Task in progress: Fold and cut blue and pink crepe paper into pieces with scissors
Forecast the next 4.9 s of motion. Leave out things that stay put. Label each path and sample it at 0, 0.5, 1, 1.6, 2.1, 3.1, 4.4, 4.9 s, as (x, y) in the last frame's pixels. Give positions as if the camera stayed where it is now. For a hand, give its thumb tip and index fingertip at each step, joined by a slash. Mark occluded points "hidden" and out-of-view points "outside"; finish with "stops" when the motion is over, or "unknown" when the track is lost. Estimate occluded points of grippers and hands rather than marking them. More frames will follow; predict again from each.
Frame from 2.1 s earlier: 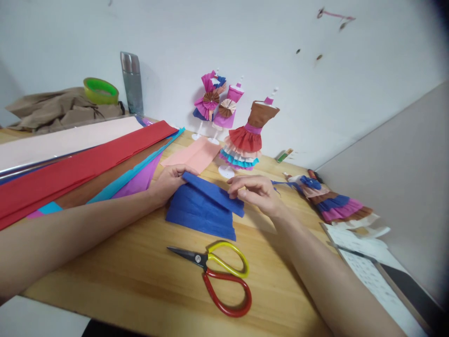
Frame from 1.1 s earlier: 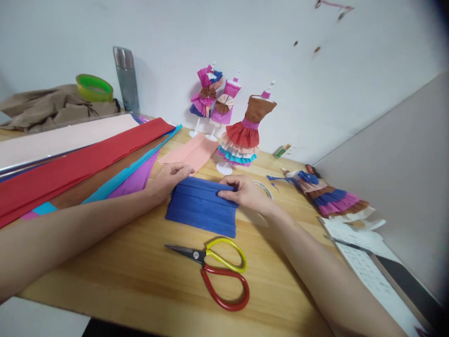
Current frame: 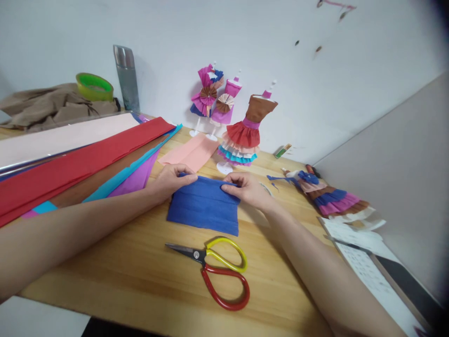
blue crepe paper sheet: (204, 206) (208, 198) (199, 169) (156, 110) (179, 69) (178, 138) (185, 136) (185, 143)
red and yellow handled scissors: (213, 264) (213, 264) (213, 264) (204, 245) (200, 218) (246, 197) (246, 185) (244, 182)
left hand: (200, 179)/(195, 180) (202, 182)/(198, 180) (184, 157)/(182, 154) (124, 66)/(112, 65) (168, 8)/(160, 1) (181, 118)/(184, 121) (190, 115)/(193, 118) (192, 122)/(196, 124)
right hand: (220, 188)/(224, 192) (223, 180)/(228, 185) (235, 165)/(237, 172) (221, 260)/(208, 248) (216, 225)/(190, 207) (246, 203)/(239, 194) (230, 196)/(227, 186) (235, 187)/(223, 186)

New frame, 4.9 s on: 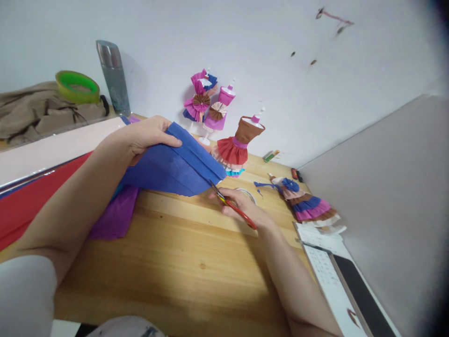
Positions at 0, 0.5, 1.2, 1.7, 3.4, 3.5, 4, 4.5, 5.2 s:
blue crepe paper sheet: (175, 166) (175, 168) (174, 169) (178, 168) (182, 177) (182, 177) (178, 176) stops
left hand: (183, 147)/(187, 145) (183, 149)/(185, 148) (182, 149)/(187, 147) (186, 153)/(193, 152) (194, 162)/(199, 163) (194, 162)/(200, 163) (191, 157)/(200, 156) (191, 151)/(197, 149) (195, 156)/(202, 154)
right hand: (220, 212)/(211, 202) (219, 212)/(210, 205) (214, 213)/(211, 208) (220, 213)/(211, 206) (215, 216)/(208, 208) (216, 216)/(207, 207) (215, 220)/(211, 208) (218, 217)/(218, 200) (216, 214)/(218, 208)

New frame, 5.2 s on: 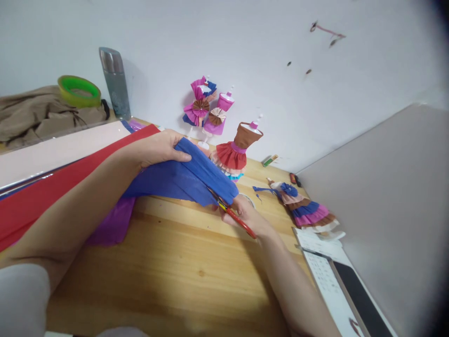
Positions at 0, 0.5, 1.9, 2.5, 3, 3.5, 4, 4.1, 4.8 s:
blue crepe paper sheet: (180, 178) (183, 187) (180, 187) (180, 188) (183, 193) (183, 194) (181, 192) (179, 187) (178, 183)
red and yellow handled scissors: (229, 211) (223, 215) hidden (223, 214) (222, 217) (221, 216) (224, 216) (225, 216) (239, 206)
left hand: (194, 161)/(201, 159) (196, 170)/(202, 171) (194, 171)/(200, 172) (194, 172)/(200, 173) (199, 175)/(202, 177) (198, 178)/(204, 179) (196, 174)/(201, 175) (194, 169)/(198, 169) (201, 158)/(203, 157)

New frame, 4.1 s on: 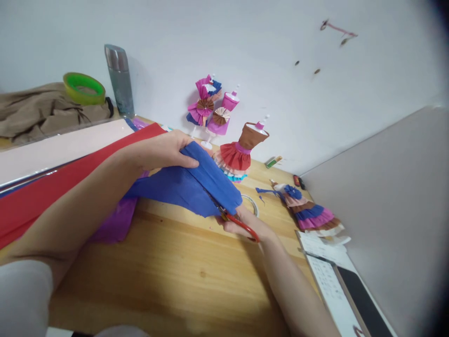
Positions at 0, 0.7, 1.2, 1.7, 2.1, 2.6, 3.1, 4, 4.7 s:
blue crepe paper sheet: (182, 186) (182, 182) (185, 193) (188, 199) (187, 202) (185, 203) (183, 206) (178, 210) (177, 210)
red and yellow handled scissors: (229, 217) (244, 207) (235, 212) (231, 214) (232, 216) (233, 216) (232, 218) (224, 218) (220, 219)
left hand: (198, 168)/(202, 169) (205, 158)/(208, 156) (209, 170)/(211, 167) (209, 184)/(212, 181) (212, 188)/(211, 189) (211, 188)/(210, 189) unknown
right hand: (218, 229)/(213, 219) (229, 218)/(223, 200) (218, 215)/(215, 201) (215, 224)/(222, 221) (220, 231)/(216, 221) (219, 227)/(209, 215) (214, 227)/(212, 217) (207, 227)/(207, 220) (203, 225)/(204, 219)

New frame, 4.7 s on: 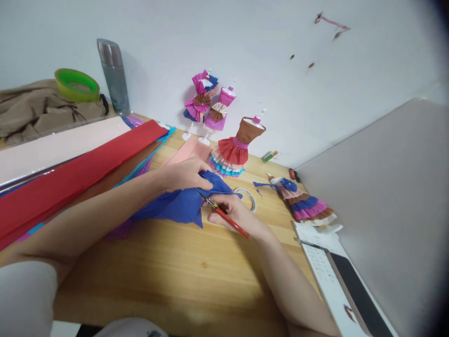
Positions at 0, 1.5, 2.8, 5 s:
blue crepe paper sheet: (177, 205) (160, 231) (161, 227) (126, 104)
folded blue crepe paper piece: hidden (207, 209) (228, 196) (226, 193)
red and yellow handled scissors: (220, 213) hidden (240, 239) (240, 239)
light pink crepe paper piece: (192, 152) (192, 152) (192, 152) (169, 99)
left hand: (209, 189)/(207, 189) (197, 194)/(201, 193) (163, 198)/(160, 200) (155, 131)/(151, 133)

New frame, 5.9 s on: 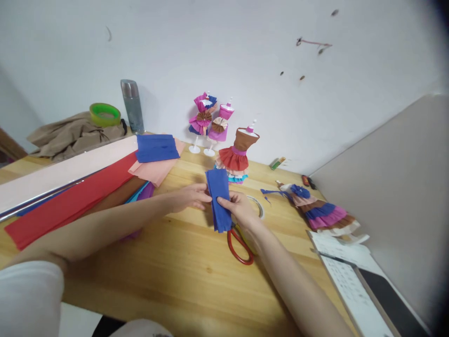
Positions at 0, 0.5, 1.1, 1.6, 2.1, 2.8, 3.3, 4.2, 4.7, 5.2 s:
folded blue crepe paper piece: (219, 198) (223, 193) (221, 195) (207, 206) (204, 211) (204, 209) (204, 205) (201, 211) (201, 200) (203, 201)
left hand: (215, 199)/(224, 192) (191, 203)/(188, 185) (200, 183)/(205, 188) (209, 201)/(209, 202) (207, 204)/(205, 210) (204, 203)/(200, 205) (203, 201)/(198, 204) (204, 201)/(197, 208) unknown
right hand: (214, 199)/(216, 201) (218, 194)/(222, 199) (215, 198)/(219, 201) (202, 206)/(203, 208) (202, 207)/(207, 215) (205, 204)/(211, 209) (206, 204)/(211, 205) (205, 204)/(210, 207) (217, 199)/(222, 204) (224, 195)/(229, 197)

